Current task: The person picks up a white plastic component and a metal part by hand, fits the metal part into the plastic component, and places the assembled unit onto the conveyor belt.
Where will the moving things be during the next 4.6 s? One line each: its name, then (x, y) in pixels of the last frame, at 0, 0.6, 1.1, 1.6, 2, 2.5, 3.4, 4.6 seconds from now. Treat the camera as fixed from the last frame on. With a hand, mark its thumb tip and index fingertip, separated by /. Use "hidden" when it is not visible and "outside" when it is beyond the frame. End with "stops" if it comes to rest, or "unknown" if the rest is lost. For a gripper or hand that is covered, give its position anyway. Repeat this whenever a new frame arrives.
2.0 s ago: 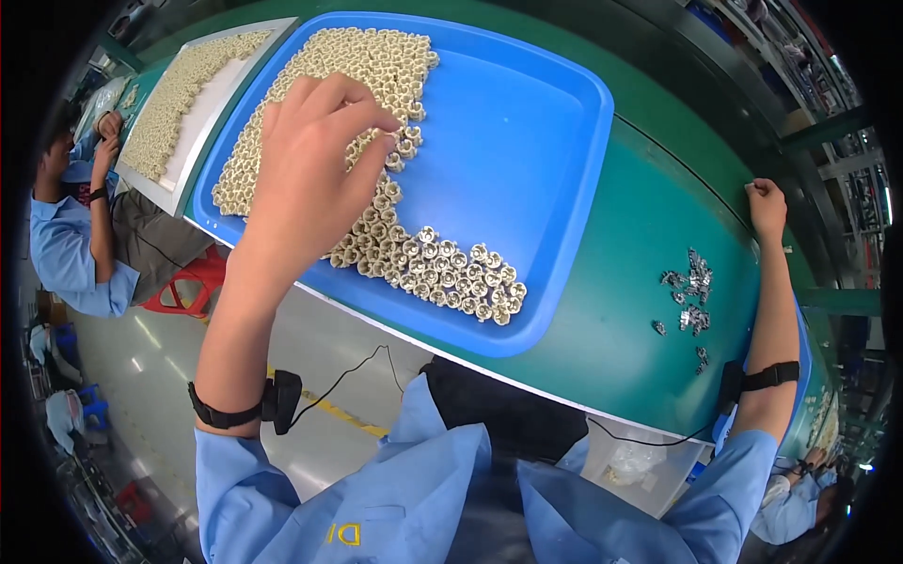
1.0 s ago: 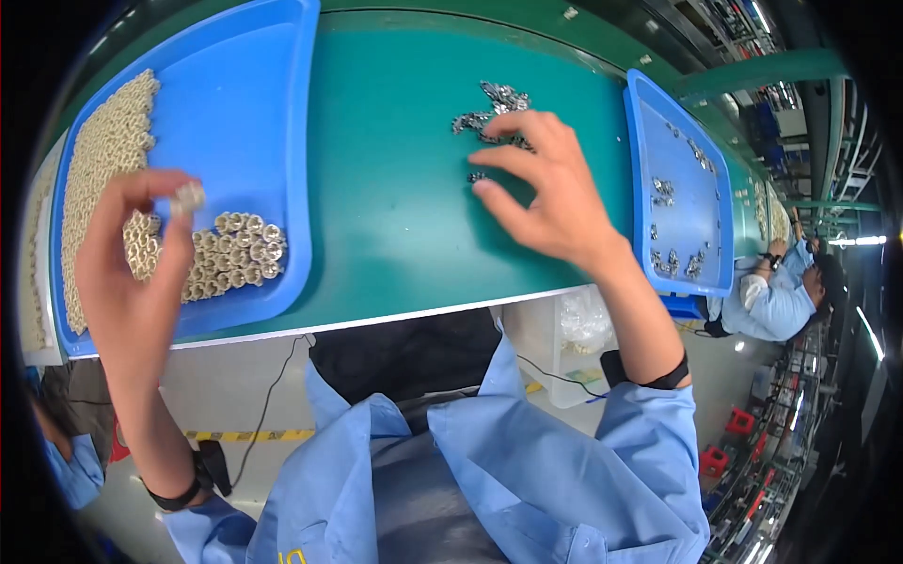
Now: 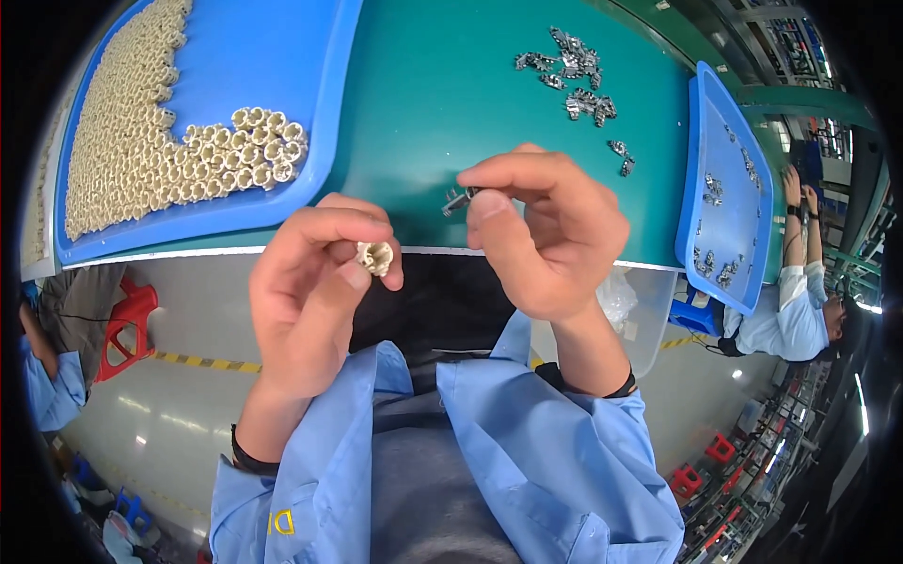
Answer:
white plastic component: (374, 257) (392, 245) (414, 255) (345, 260) (345, 261) (326, 230) (371, 263) (542, 14)
small metal part: (459, 199) (437, 243) (498, 236) (553, 260) (515, 257) (360, 268) (392, 254) hidden
left hand: (352, 263)/(381, 229) (364, 251)/(405, 211) (455, 233)/(488, 210) (439, 216)/(491, 189) (433, 219)/(474, 192) (268, 228)/(327, 195) (319, 263)/(360, 221) (378, 244)/(384, 149)
right hand: (486, 198)/(471, 181) (444, 243)/(458, 222) (522, 245)/(520, 226) (578, 284)/(569, 229) (566, 293)/(547, 230) (372, 355)/(398, 237) (354, 287)/(407, 243) (555, 75)/(556, 41)

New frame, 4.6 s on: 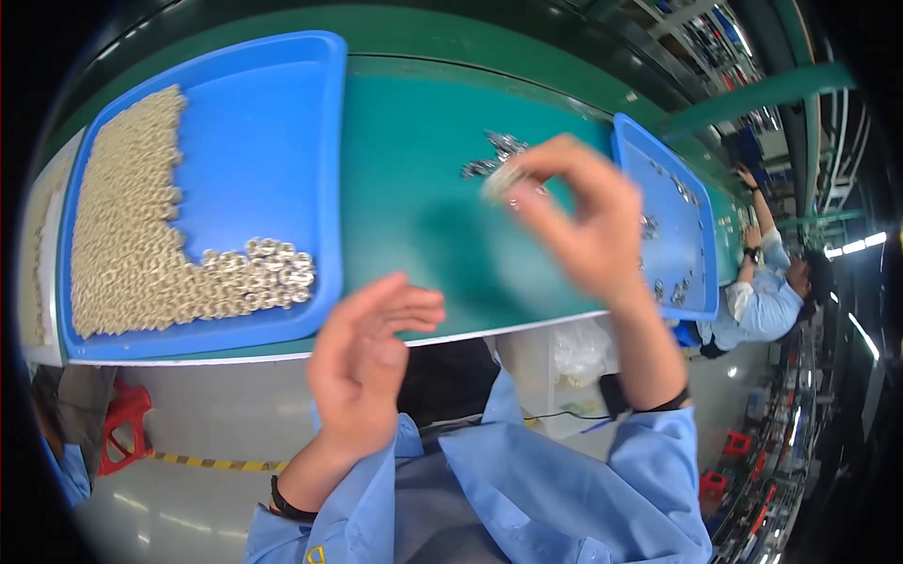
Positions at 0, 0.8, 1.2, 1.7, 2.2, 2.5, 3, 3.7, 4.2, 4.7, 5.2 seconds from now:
white plastic component: (498, 183) (577, 66) (602, 72) stops
white plastic component: hidden hidden hidden (378, 278) (465, 318) (464, 323) (426, 311) (426, 321) (418, 321) (359, 339) (388, 322)
small metal part: hidden hidden hidden hidden hidden hidden hidden hidden (503, 227) (450, 318) (406, 348)
left hand: (404, 345)/(395, 275) (216, 256)/(198, 257) (223, 247)/(204, 261) (331, 295)/(312, 303) (412, 332)/(406, 306) (417, 331)/(419, 297) (437, 311)/(440, 279) (460, 307)/(455, 280) (461, 308)/(453, 281) (405, 337)/(376, 309) (386, 344)/(366, 310)
right hand: (508, 192)/(505, 162) (587, 71)/(596, 63) (592, 77)/(593, 55) (389, 332)/(377, 282) (410, 340)/(407, 298) (508, 199)/(502, 181) (523, 193)/(517, 181) (519, 219)/(522, 214) (512, 221)/(513, 219) (460, 329)/(468, 295) (399, 384)/(422, 340)

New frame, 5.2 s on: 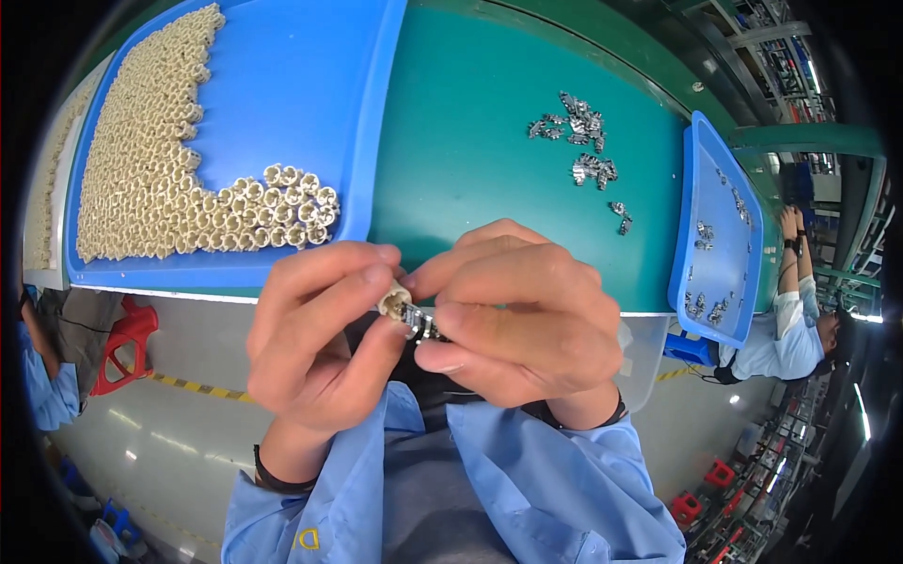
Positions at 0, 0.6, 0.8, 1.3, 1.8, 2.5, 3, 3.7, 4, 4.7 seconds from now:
white plastic component: (395, 302) (544, 286) (601, 293) (616, 104) (653, 54) (664, 55) (687, 58) stops
white plastic component: hidden hidden hidden hidden hidden (195, 78) (412, 301) (178, 371) (186, 392) (264, 428)
small metal part: hidden hidden hidden hidden hidden hidden hidden (326, 294) (314, 322) (327, 389)
left hand: (398, 307)/(378, 266) (415, 313)/(408, 275) (418, 308)/(411, 266) (371, 236)/(367, 183) (183, 127)/(174, 118) (182, 125)/(183, 114) (416, 326)/(405, 293) (330, 310)/(276, 291) (324, 327)/(277, 300) (343, 360)/(286, 358)
right hand: (405, 364)/(442, 317) (407, 345)/(439, 311) (411, 319)/(430, 288) (628, 123)/(625, 104) (658, 54)/(663, 51) (662, 56)/(668, 40) (543, 147)/(533, 127) (356, 285)/(329, 265) (335, 329)/(305, 297) (334, 406)/(331, 378)

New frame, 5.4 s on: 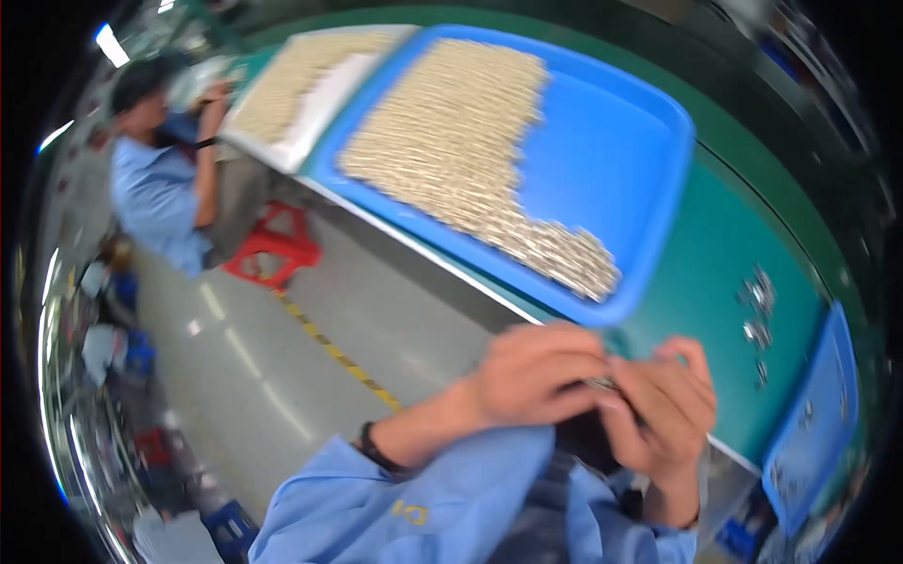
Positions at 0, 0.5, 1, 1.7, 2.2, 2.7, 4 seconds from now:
white plastic component: (600, 382) (813, 266) (835, 246) (848, 263) stops
small metal part: hidden hidden hidden hidden hidden (705, 330) (635, 322)
left hand: (608, 391)/(602, 366) (649, 364)/(653, 339) (573, 325)/(584, 284) (532, 245)/(552, 227) (480, 190)/(476, 175) (490, 174)/(483, 164) (524, 311)/(541, 264)
right hand: (606, 391)/(611, 362) (653, 368)/(660, 339) (829, 242)/(831, 237) (763, 283)/(764, 268) (760, 304)/(764, 296) (710, 340)/(713, 332) (639, 331)/(652, 316)

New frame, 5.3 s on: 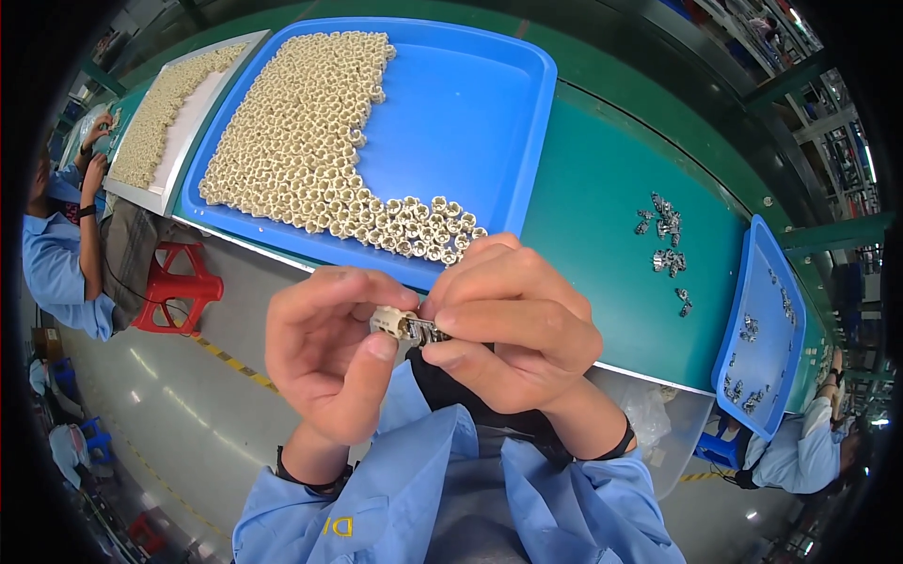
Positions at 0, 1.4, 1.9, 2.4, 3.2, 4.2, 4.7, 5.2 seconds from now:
white plastic component: (389, 323) (541, 279) (721, 159) (751, 184) stops
small metal part: (426, 331) (553, 277) hidden hidden hidden hidden hidden hidden
white plastic component: hidden hidden hidden hidden hidden (561, 305) (557, 300) (570, 335)
small metal part: hidden hidden hidden hidden hidden (619, 286) (614, 291) (603, 351)
left hand: (380, 337)/(346, 272) (523, 304)/(520, 259) (566, 370)/(574, 337) (408, 237)/(402, 217) (367, 145)/(355, 133) (547, 313)/(572, 291) (547, 305)/(565, 281) (556, 335)/(572, 311)
right hand: (414, 356)/(443, 320) (555, 293)/(555, 256) (728, 161)/(731, 156) (723, 190)/(728, 174) (655, 276)/(658, 268) (624, 295)/(625, 272) (623, 303)/(623, 289) (604, 356)/(623, 342)

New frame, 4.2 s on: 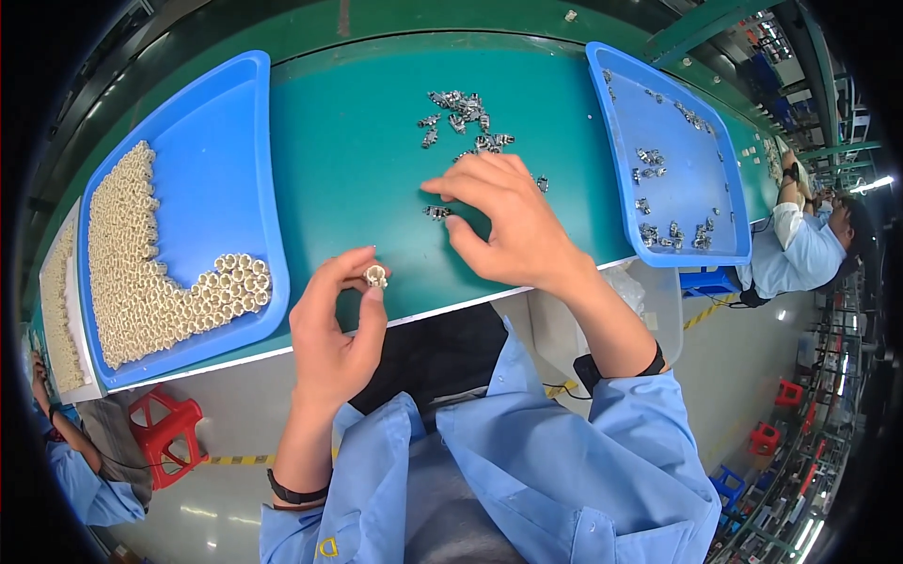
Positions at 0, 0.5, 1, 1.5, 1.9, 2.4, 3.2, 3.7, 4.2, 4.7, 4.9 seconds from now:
white plastic component: (375, 276) (357, 279) (362, 317) (373, 335) (383, 342) (391, 348) (395, 347) (399, 350) (406, 357) (388, 284) hidden
small metal part: (437, 213) (418, 228) (383, 324) (388, 337) (398, 344) (405, 349) (411, 346) (412, 349) hidden hidden hidden
left hand: (369, 290)/(374, 257) (350, 290)/(354, 255) (346, 327)/(349, 293) (356, 346)/(356, 315) (368, 354)/(370, 325) (376, 360)/(376, 333) (386, 360)/(383, 331) (385, 364)/(384, 330) (386, 370)/(381, 331) (354, 289)/(356, 265) (378, 291)/(375, 263)
right hand: (451, 218)/(434, 196) (439, 233)/(425, 221) (398, 324)/(385, 309) (400, 343)/(393, 334) (410, 347)/(407, 341) (421, 348)/(418, 346) (430, 343)/(425, 334) (426, 351)/(414, 334) (424, 362)/(416, 337) (414, 317)/(409, 294) (422, 152)/(424, 131)

